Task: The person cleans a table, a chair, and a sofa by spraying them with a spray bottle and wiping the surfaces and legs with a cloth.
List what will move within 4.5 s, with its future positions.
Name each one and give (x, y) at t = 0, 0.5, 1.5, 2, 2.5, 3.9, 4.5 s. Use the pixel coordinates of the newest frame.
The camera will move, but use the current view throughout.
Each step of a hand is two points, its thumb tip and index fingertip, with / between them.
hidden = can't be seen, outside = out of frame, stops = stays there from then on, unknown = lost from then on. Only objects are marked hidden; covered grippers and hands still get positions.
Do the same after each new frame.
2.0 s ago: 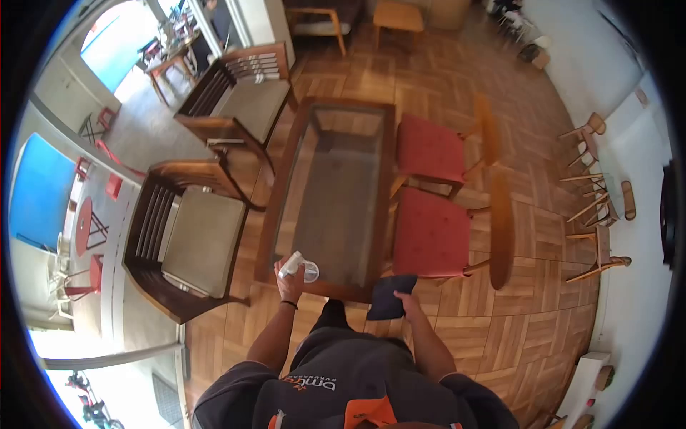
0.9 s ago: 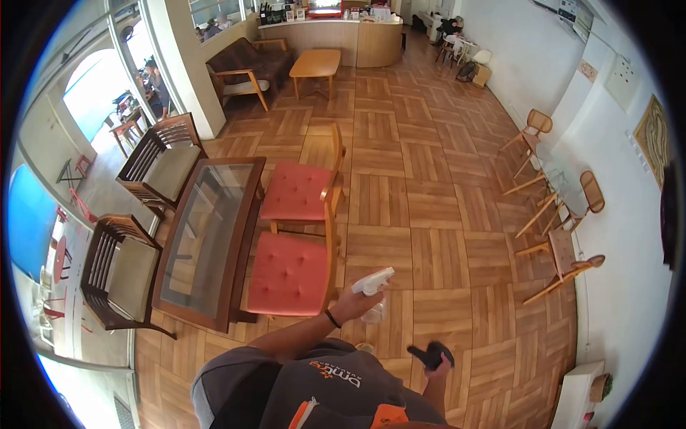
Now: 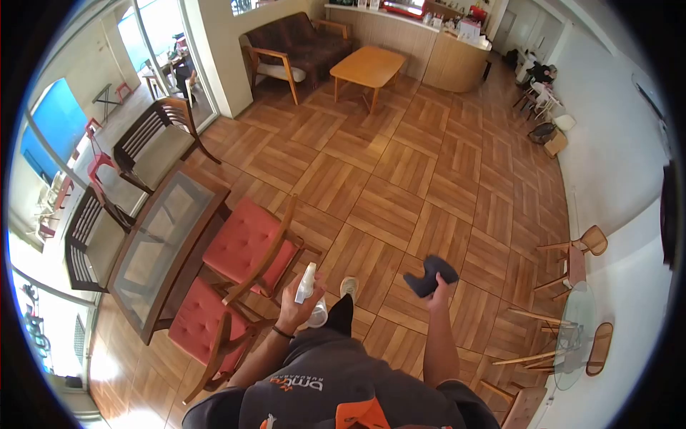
clear spray bottle with white trigger: (312, 298) (389, 125) (408, 41) (408, 44) (401, 47) (415, 57) (404, 60)
dark gray cleaning cloth: (431, 276) (462, 230) (453, 46) (433, 33) (427, 33) (413, 34) (413, 39)
left hand: (325, 288)/(319, 276) (399, 110)/(397, 108) (413, 36)/(411, 34) (410, 37)/(407, 36) (398, 41)/(398, 41) (406, 49)/(406, 51) (397, 50)/(396, 52)
right hand: (439, 272)/(436, 273) (470, 222)/(464, 223) (461, 49)/(457, 47) (438, 31)/(435, 32) (430, 30)/(428, 33) (413, 32)/(410, 34) (412, 36)/(410, 39)

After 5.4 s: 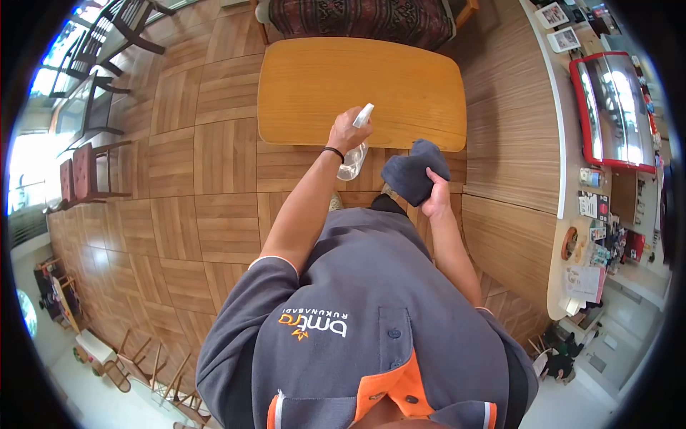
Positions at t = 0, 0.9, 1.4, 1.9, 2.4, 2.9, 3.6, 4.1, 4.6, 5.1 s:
clear spray bottle with white trigger: (355, 150) (386, 140) (356, 115) (362, 114) stops
dark gray cleaning cloth: (414, 173) (498, 159) (441, 126) (437, 128) (450, 121) (446, 99) (434, 91) (418, 112) (429, 58) (395, 126)
left hand: (368, 122)/(364, 119) (395, 129)/(385, 116) (362, 111)/(350, 100) (368, 107)/(357, 97) (336, 121)/(321, 122) (344, 121)/(328, 120) (345, 122)/(330, 119) (347, 122)/(331, 119) (346, 123)/(336, 117) (349, 126)/(339, 116)
right hand: (427, 167)/(419, 160) (505, 154)/(500, 151) (428, 137)/(436, 131) (425, 133)/(441, 122) (441, 126)/(453, 117) (440, 100)/(451, 90) (429, 96)/(433, 84) (415, 119)/(417, 104) (421, 56)/(430, 49) (393, 139)/(388, 123)

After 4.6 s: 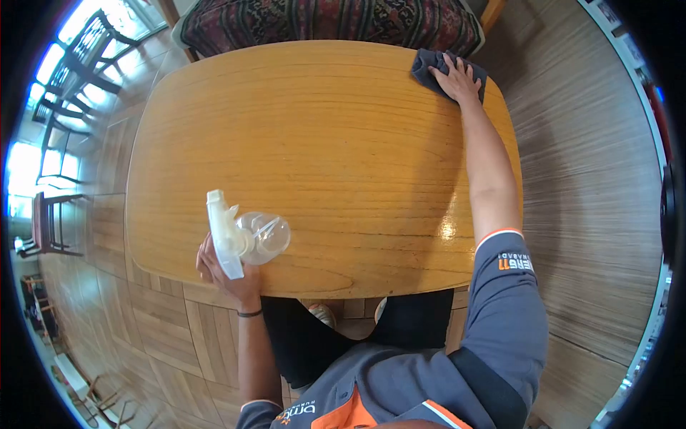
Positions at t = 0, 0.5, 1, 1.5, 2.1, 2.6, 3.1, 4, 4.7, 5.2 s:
clear spray bottle with white trigger: (250, 236) (250, 236) (250, 236) (174, 341) (165, 349) (171, 355) (173, 360) (175, 360) (168, 351) (173, 332)
dark gray cleaning cloth: (447, 74) (362, 252) (364, 257) (374, 56) (267, 265) (305, 49) (211, 162) (251, 57) (152, 256) (145, 138)
left hand: (242, 246)/(215, 234) (246, 256)/(215, 236) (270, 229)/(218, 215) (156, 343)/(140, 339) (151, 351)/(137, 347) (156, 360)/(144, 354) (159, 362)/(148, 358) (164, 364)/(151, 359) (164, 351)/(145, 349) (168, 336)/(150, 330)
right hand: (430, 69)/(447, 55) (356, 286)/(345, 245) (361, 279)/(342, 247) (359, 54)/(376, 34) (279, 296)/(244, 279) (296, 53)/(306, 35) (209, 179)/(191, 162) (242, 53)/(262, 41) (160, 275)/(144, 272) (135, 143)/(134, 127)

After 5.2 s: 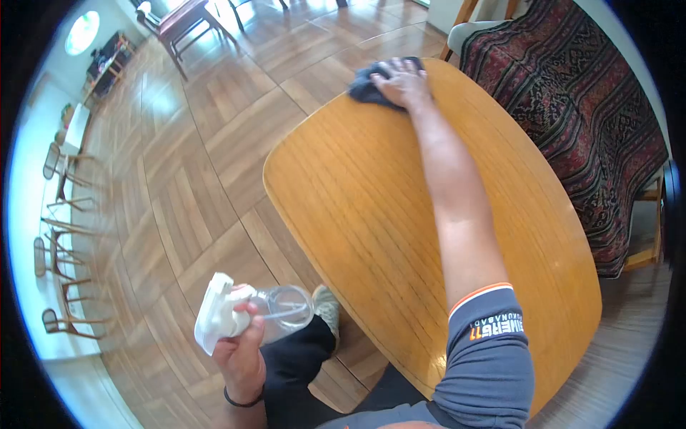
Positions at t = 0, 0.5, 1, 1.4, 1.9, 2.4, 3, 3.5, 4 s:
clear spray bottle with white trigger: (257, 312) (249, 298) (257, 342) (225, 311) (226, 300) (225, 308) (232, 326) (82, 380) hidden
dark gray cleaning cloth: (386, 83) (466, 87) (362, 284) (466, 400) (525, 413) (546, 388) (494, 282) (452, 375) hidden
left hand: (257, 323)/(237, 296) (247, 312)/(235, 288) (244, 339)/(233, 320) (198, 303)/(198, 292) (204, 293)/(203, 280) (200, 298)/(207, 286) (207, 317)/(207, 303) (75, 371)/(67, 335) unknown
right hand: (375, 75)/(383, 61) (457, 85)/(466, 71) (338, 320)/(323, 288) (451, 420)/(467, 399) (534, 415)/(553, 405) (530, 394)/(556, 380) (480, 292)/(500, 263) (461, 358)/(452, 351) unknown

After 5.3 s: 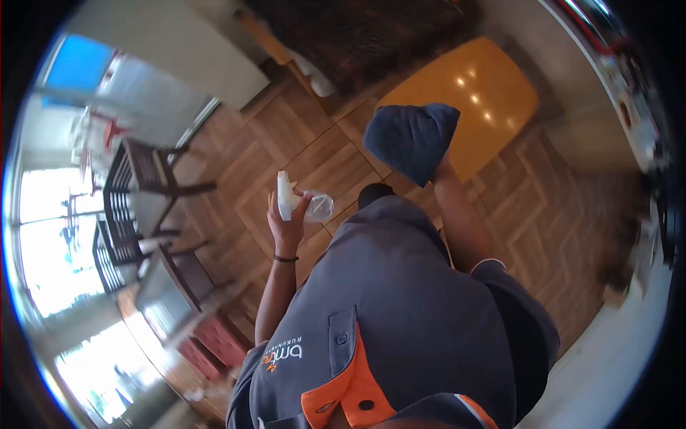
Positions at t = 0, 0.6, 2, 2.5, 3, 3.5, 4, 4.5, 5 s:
clear spray bottle with white trigger: (305, 204) (351, 43) (457, 14) (441, 52) (409, 48) (398, 49) (437, 50) (434, 55) (427, 53)
dark gray cleaning cloth: (412, 139) (449, 100) (452, 72) (419, 98) (380, 74) (358, 79) (430, 82) (426, 91) (411, 114)
left hand: (309, 193)/(295, 190) (360, 35)/(355, 36) (466, 17)/(473, 19) (448, 60)/(452, 62) (415, 55)/(418, 58) (402, 55)/(405, 58) (448, 52)/(458, 57) (448, 63)/(450, 64) (430, 60)/(434, 66)
right hand: (431, 115)/(402, 113) (467, 97)/(454, 84) (459, 81)/(465, 81) (420, 104)/(427, 107) (384, 74)/(384, 80) (366, 76)/(364, 85) (430, 76)/(436, 86) (422, 85)/(429, 94) (416, 110)/(419, 121)

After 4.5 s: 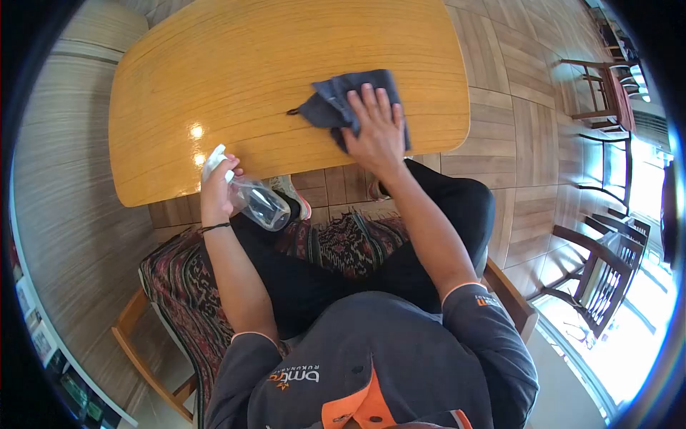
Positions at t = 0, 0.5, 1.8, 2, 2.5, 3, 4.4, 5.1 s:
clear spray bottle with white trigger: (251, 196) (274, 203) (332, 205) (344, 203) (365, 199) (378, 196) (289, 216) (270, 203)
dark gray cleaning cloth: (354, 107) (417, 89) (426, 39) (355, 18) (292, 12) (425, 5) (200, 117) outside
left hand: (231, 159)/(229, 155) (283, 177)/(278, 158) (337, 214)/(335, 198) (348, 215)/(351, 196) (370, 209)/(377, 191) (381, 206)/(389, 191) (332, 232)/(336, 219) (303, 217)/(311, 197)
right hand: (346, 129)/(355, 94) (397, 89)/(413, 66) (407, 32)/(426, 20) (334, 18)/outside (279, 20)/outside outside (210, 140)/(187, 123) outside

